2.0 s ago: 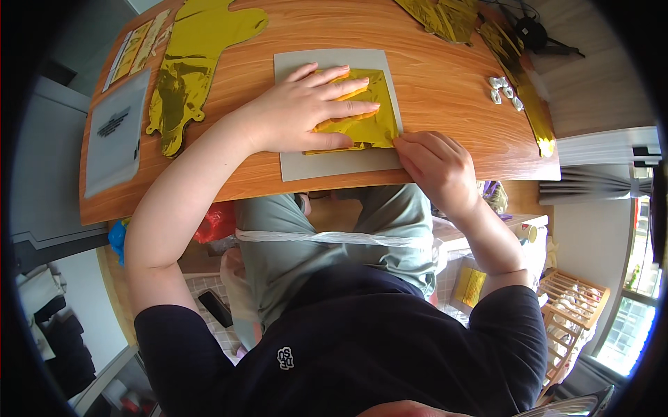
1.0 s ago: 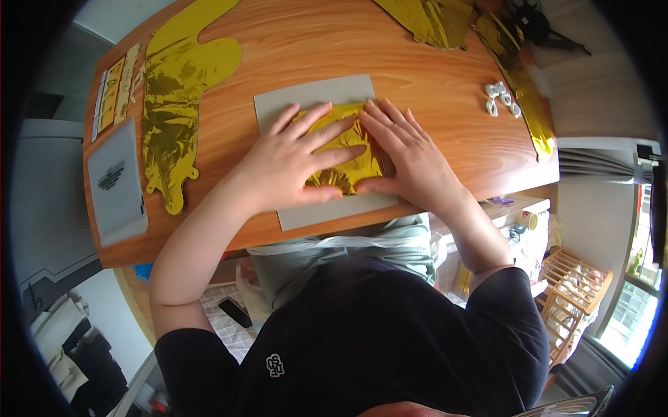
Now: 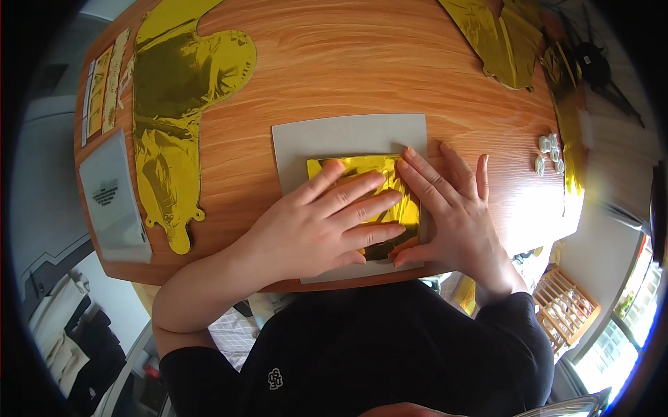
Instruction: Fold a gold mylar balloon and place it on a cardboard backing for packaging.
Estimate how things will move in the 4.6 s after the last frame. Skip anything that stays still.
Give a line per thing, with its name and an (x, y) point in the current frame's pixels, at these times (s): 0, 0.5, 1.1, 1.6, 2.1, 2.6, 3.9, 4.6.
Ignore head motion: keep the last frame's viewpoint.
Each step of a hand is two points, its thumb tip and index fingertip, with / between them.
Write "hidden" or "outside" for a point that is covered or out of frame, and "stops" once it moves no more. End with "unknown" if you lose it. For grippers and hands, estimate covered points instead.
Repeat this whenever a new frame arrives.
folded gold mylar balloon: (364, 206) (366, 204) (363, 198) (365, 203) (366, 193) (357, 190) (379, 199) (428, 188)
gray cardboard backing: (353, 196) (353, 196) (353, 196) (353, 196) (353, 196) (353, 196) (367, 209) (414, 192)
clear plastic bag with warning text: hidden hidden hidden hidden hidden hidden (105, 242) (243, 215)
left hand: (362, 260)/(397, 227) (362, 261)/(396, 233) (357, 238)/(379, 204) (349, 235)/(357, 164) (331, 234)/(333, 145) (317, 227)/(288, 117) (86, 235)/(79, 216) (293, 243)/(294, 213)
right hand: (398, 262)/(402, 164) (399, 260)/(407, 158) (345, 206)/(374, 134) (324, 225)/(364, 136) (320, 216)/(352, 135) (314, 223)/(345, 133) (345, 235)/(374, 160) (379, 211)/(430, 143)

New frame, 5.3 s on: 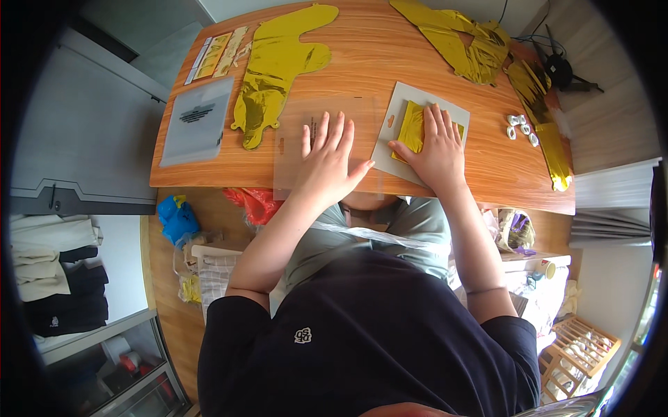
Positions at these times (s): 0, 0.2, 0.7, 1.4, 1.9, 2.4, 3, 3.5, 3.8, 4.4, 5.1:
folded gold mylar balloon: (428, 136) (429, 134) (422, 135) (414, 146) (398, 144) (387, 143) (368, 137) (363, 137) (354, 141) (350, 142) (366, 164)
gray cardboard backing: (421, 138) (421, 135) (415, 136) (407, 144) (391, 143) (384, 142) (365, 138) (359, 138) (350, 141) (345, 143) (359, 163)
clear plastic bag with warning text: (328, 148) (332, 147) (340, 143) (346, 141) (346, 141) (345, 141) (352, 140) (353, 139) (349, 142) (345, 144) (361, 164)
left hand: (367, 163)/(351, 121) (371, 159)/(354, 121) (374, 148)/(359, 116) (378, 145)/(371, 110) (379, 152)/(365, 106) (381, 153)/(372, 109) (382, 150)/(376, 106) (382, 151)/(374, 106) (381, 154)/(376, 109) (378, 156)/(373, 111) (316, 199)/(328, 206)
right hand: (393, 143)/(431, 106) (392, 141)/(430, 105) (387, 147)/(421, 104) (382, 160)/(409, 111) (388, 139)/(392, 107) (388, 133)/(393, 99) (390, 144)/(398, 117) (398, 153)/(399, 123) (397, 152)/(398, 119) (392, 162)/(390, 119) (409, 182)/(406, 139)

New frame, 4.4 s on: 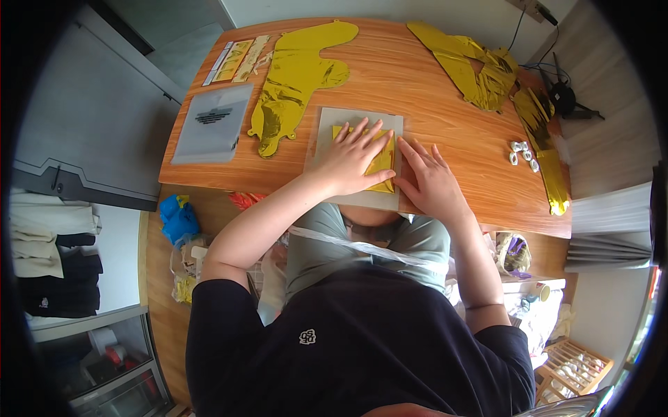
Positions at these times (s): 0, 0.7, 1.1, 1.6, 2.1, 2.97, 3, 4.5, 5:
folded gold mylar balloon: (362, 158) (375, 180) (374, 184) (383, 171) (360, 185) (361, 178) (361, 179) (370, 201) (381, 196)
gray cardboard backing: (358, 158) (370, 179) (369, 183) (379, 170) (361, 182) (362, 176) (362, 176) (375, 198) (390, 196)
clear plastic bag with warning text: (357, 160) (370, 180) (369, 184) (379, 171) (361, 185) (361, 178) (361, 179) (372, 200) (386, 197)
left hand: (387, 173)/(386, 131) (325, 211)/(336, 218) (325, 206)/(330, 208) (337, 212)/(327, 182) (356, 231)/(353, 189) (346, 218)/(366, 227) (347, 218)/(366, 227) (342, 234)/(350, 231) (350, 220)/(358, 219)
right hand: (400, 181)/(402, 139) (415, 200)/(415, 159) (416, 205)/(415, 168) (410, 212)/(422, 182) (404, 227)/(405, 196) (386, 224)/(384, 196) (385, 224)/(384, 196) (414, 163)/(413, 166) (425, 175)/(422, 170)

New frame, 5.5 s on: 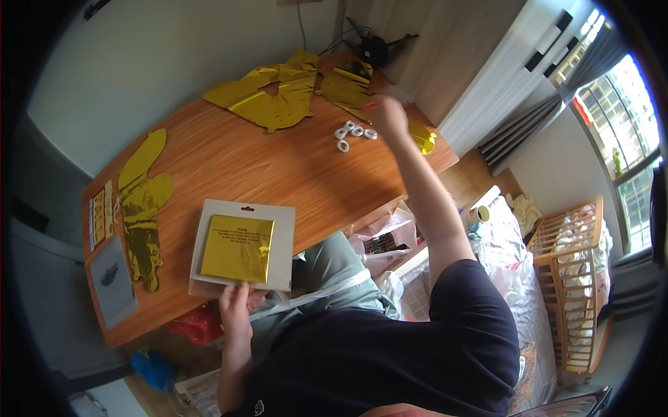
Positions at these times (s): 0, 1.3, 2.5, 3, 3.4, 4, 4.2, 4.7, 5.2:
folded gold mylar balloon: (237, 248) (254, 226) (252, 226) (255, 228) (253, 228) (255, 241) stops
gray cardboard backing: (242, 245) (253, 226) (251, 227) (256, 226) (254, 227) (251, 241) stops
clear plastic bag with warning text: (241, 248) (256, 228) (255, 230) (259, 230) (257, 230) (255, 241) stops
thin clear straw: hidden (335, 223) (298, 226) hidden hidden hidden hidden hidden hidden
left hand: (245, 280)/(250, 276) (281, 236)/(272, 204) (280, 233)/(250, 190) (209, 196)/(224, 181) (204, 197)/(225, 181) (265, 235)/(266, 204) stops
right hand: (366, 110)/(365, 107) (348, 217)/(347, 213) (305, 226)/(308, 218) (305, 226)/(306, 221) (287, 269)/(280, 247) (290, 256)/(279, 237) (284, 271)/(270, 252) (276, 272)/(268, 260) (286, 277)/(278, 269)

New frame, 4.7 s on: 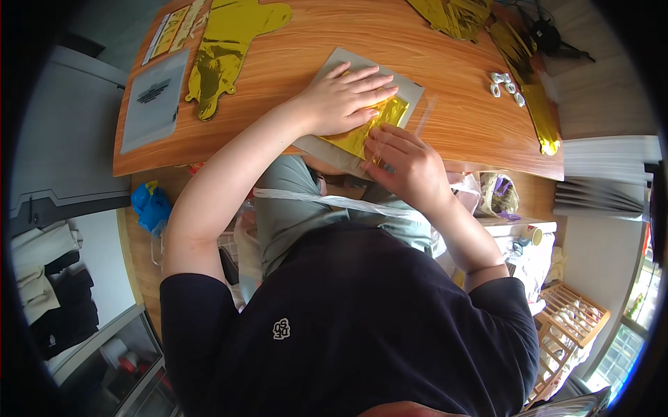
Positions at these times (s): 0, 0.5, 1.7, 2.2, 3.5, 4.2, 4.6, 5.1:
right hand: (370, 164)/(371, 145) (376, 174)/(376, 161) (403, 160)/(400, 147) (405, 162)/(395, 141) (407, 159)/(408, 148) (416, 153)/(407, 139) (400, 161)/(394, 143) (385, 168)/(384, 155)

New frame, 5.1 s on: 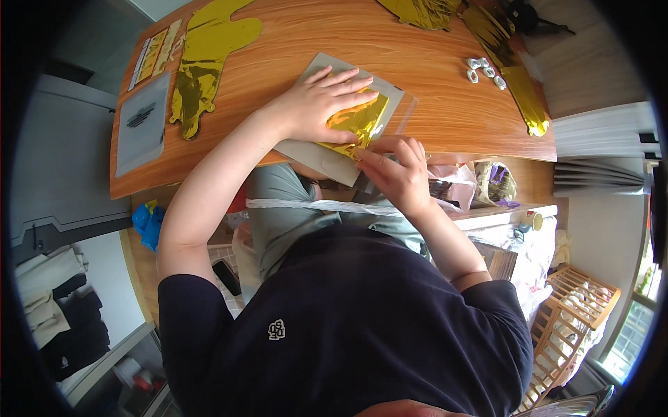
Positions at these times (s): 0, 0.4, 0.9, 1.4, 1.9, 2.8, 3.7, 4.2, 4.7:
folded gold mylar balloon: (347, 117) (346, 118) (342, 112) (336, 109) (336, 109) (335, 109) (333, 108) (330, 106) (327, 110)
gray cardboard backing: (339, 118) (339, 119) (337, 113) (330, 111) (330, 111) (329, 111) (329, 110) (326, 108) (330, 112)
clear plastic bag with warning text: (344, 121) (344, 122) (341, 116) (334, 114) stops
left hand: (349, 139)/(374, 94) (347, 141)/(376, 96) (342, 140)/(378, 99) (349, 125)/(352, 81) unknown
right hand: (365, 168)/(362, 155) (367, 176)/(358, 163) (365, 165)/(358, 148) (363, 164)/(358, 148) (378, 143)/(378, 118) (357, 173)/(354, 137) (359, 175)/(361, 136) (367, 163)/(358, 134) (363, 164)/(357, 140)

